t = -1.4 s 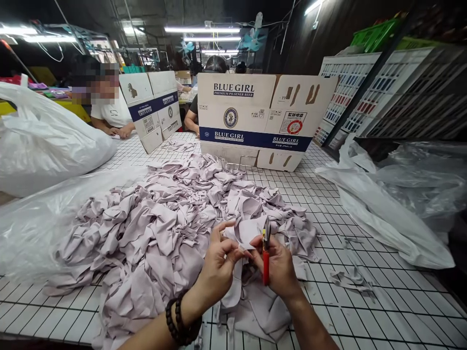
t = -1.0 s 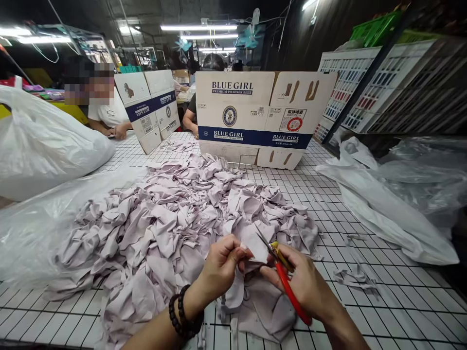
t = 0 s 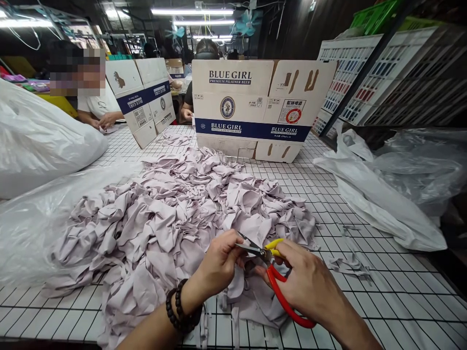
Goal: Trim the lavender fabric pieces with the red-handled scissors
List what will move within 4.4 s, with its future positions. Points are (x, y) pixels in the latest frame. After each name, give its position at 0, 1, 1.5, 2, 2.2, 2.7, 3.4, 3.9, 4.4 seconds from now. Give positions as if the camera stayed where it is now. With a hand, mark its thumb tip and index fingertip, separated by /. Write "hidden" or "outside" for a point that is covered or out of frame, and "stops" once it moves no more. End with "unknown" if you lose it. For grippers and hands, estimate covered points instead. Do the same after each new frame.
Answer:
scissors with red and yellow handles: (277, 268) (279, 270) (285, 268) (294, 278) (303, 265) (310, 267) (272, 263) (285, 265) (258, 254)
lavender fabric piece: (247, 267) (245, 268) (255, 258) (260, 256) (263, 254) (266, 263) (247, 254) (254, 258) (242, 275)
left hand: (243, 243)/(245, 259) (247, 241)/(248, 256) (244, 269)/(249, 276) (244, 230)/(239, 227) (240, 238)/(231, 240) (237, 264)/(238, 270) (246, 263)/(256, 279) (257, 276)/(263, 282) (242, 266)/(246, 275)
right hand: (259, 266)/(275, 266) (262, 266)/(287, 279) (261, 263)/(273, 268) (271, 274)/(282, 279) (278, 261)/(289, 264) (294, 267)/(304, 268) (263, 264)/(262, 255) (273, 268)/(273, 257) (233, 262)/(247, 254)

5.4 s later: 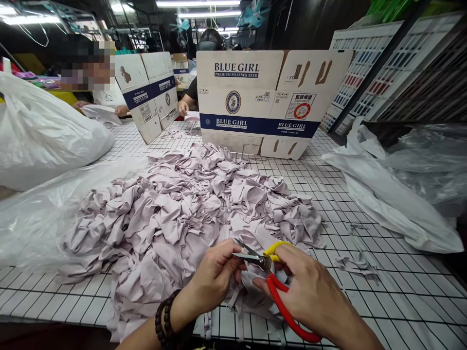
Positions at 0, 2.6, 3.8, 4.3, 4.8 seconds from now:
scissors with red and yellow handles: (277, 276) (379, 224) (256, 222) (259, 216) (272, 225)
lavender fabric piece: hidden (241, 201) (243, 229) (237, 240) (242, 236)
left hand: (243, 253)/(245, 271) (236, 190)/(233, 189) (245, 238)/(232, 252) (242, 228)/(247, 236) (237, 238)/(243, 256)
right hand: (259, 276)/(273, 272) (381, 215)/(356, 249) (250, 217)/(252, 215) (242, 217)/(244, 209) (250, 223)/(251, 217)

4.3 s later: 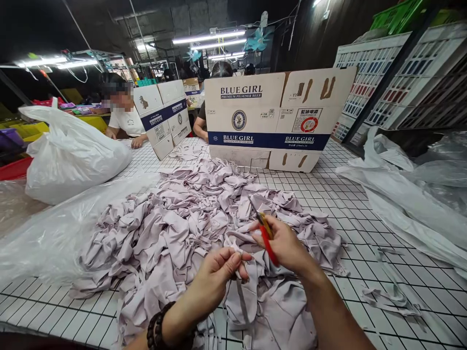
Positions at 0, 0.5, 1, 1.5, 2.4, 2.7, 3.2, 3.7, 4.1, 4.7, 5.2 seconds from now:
scissors with red and yellow handles: (266, 236) (279, 249) (279, 253) (290, 264) (283, 293) (285, 295) (286, 294) (308, 262) (275, 234) (271, 287) (273, 287)
lavender fabric piece: (242, 262) (246, 260) (247, 268) (249, 272) (250, 288) (249, 290) (247, 290) (246, 290) (245, 271) (240, 290) (241, 290)
left hand: (246, 251)/(253, 259) (239, 263)/(247, 284) (243, 254)/(249, 267) (248, 256)/(255, 275) (252, 260)/(251, 282) (255, 259)/(253, 281) (255, 258)/(252, 282) (251, 257)/(248, 278) (233, 250)/(231, 265) (240, 254)/(239, 273) (242, 256)/(244, 277)
right hand: (248, 237)/(250, 228) (256, 245)/(256, 238) (253, 251)/(256, 252) (264, 259)/(272, 260) (270, 286)/(281, 286) (272, 288)/(285, 294) (271, 285)/(289, 299) (281, 265)/(293, 268) (268, 236)/(270, 235) (252, 283)/(269, 284) (256, 281)/(275, 288)

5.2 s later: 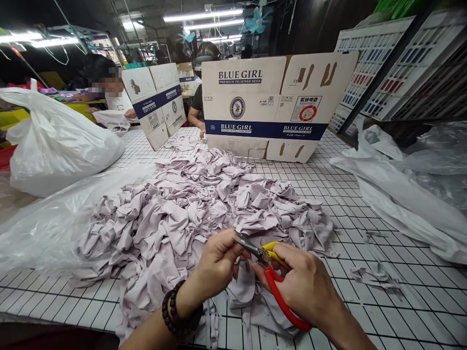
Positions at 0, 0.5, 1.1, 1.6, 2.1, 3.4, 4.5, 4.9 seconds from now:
scissors with red and yellow handles: (273, 269) (273, 269) (288, 238) (329, 201) (288, 226) (237, 227) (243, 241) (236, 230)
lavender fabric piece: (243, 272) (243, 274) (246, 268) (255, 226) (238, 234) (234, 244) (225, 274) (219, 261)
left hand: (244, 241)/(246, 261) (246, 241)/(245, 263) (245, 241)/(240, 258) (189, 226)/(184, 249) (204, 210)/(199, 216) (238, 254)/(231, 256) (214, 257)/(225, 267) (201, 245)/(214, 254)
right hand: (256, 264)/(274, 270) (257, 263)/(280, 273) (264, 243)/(277, 240) (299, 208)/(304, 209) (265, 224)/(276, 228) (223, 221)/(224, 218) (216, 256)/(223, 241) (211, 236)/(225, 230)

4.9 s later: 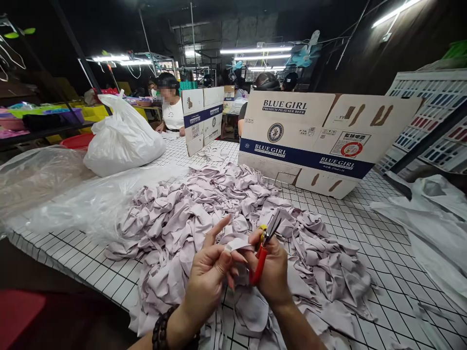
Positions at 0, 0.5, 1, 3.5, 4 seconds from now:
scissors with red and yellow handles: (263, 248) (284, 280) (273, 282) (327, 281) (312, 276)
lavender fabric piece: (244, 272) (247, 288) (248, 291) hidden hidden
left hand: (235, 251)/(242, 263) (243, 250)/(247, 263) (244, 262)/(249, 277) (263, 219)/(259, 215) (272, 216)/(267, 222)
right hand: (238, 246)/(251, 244) (256, 279)/(270, 269) (253, 285)/(273, 279) (309, 272)/(304, 284) (294, 263)/(295, 274)

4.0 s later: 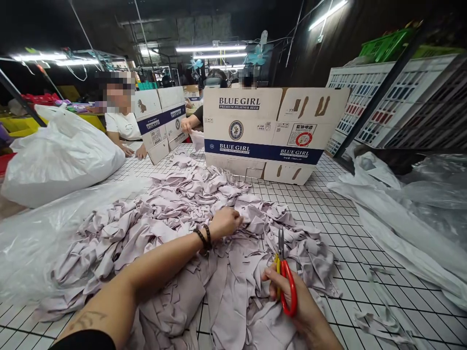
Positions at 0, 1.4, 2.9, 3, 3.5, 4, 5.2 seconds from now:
scissors with red and yellow handles: (282, 274) (299, 231) (254, 265) (274, 252) (239, 255) (240, 264) hidden
lavender fabric piece: (247, 224) (243, 254) (239, 300) (246, 291) (216, 259) (216, 266) (220, 270)
left hand: (243, 217)/(239, 224) (224, 213)/(224, 217) outside outside (211, 276)/(229, 280) (215, 283)/(236, 281) (207, 268)/(225, 273)
right hand: (265, 265)/(268, 276) (275, 223)/(285, 231) (245, 267)/(249, 265) (253, 259)/(259, 246) (223, 279)/(221, 266) (222, 284)/(226, 276) unknown

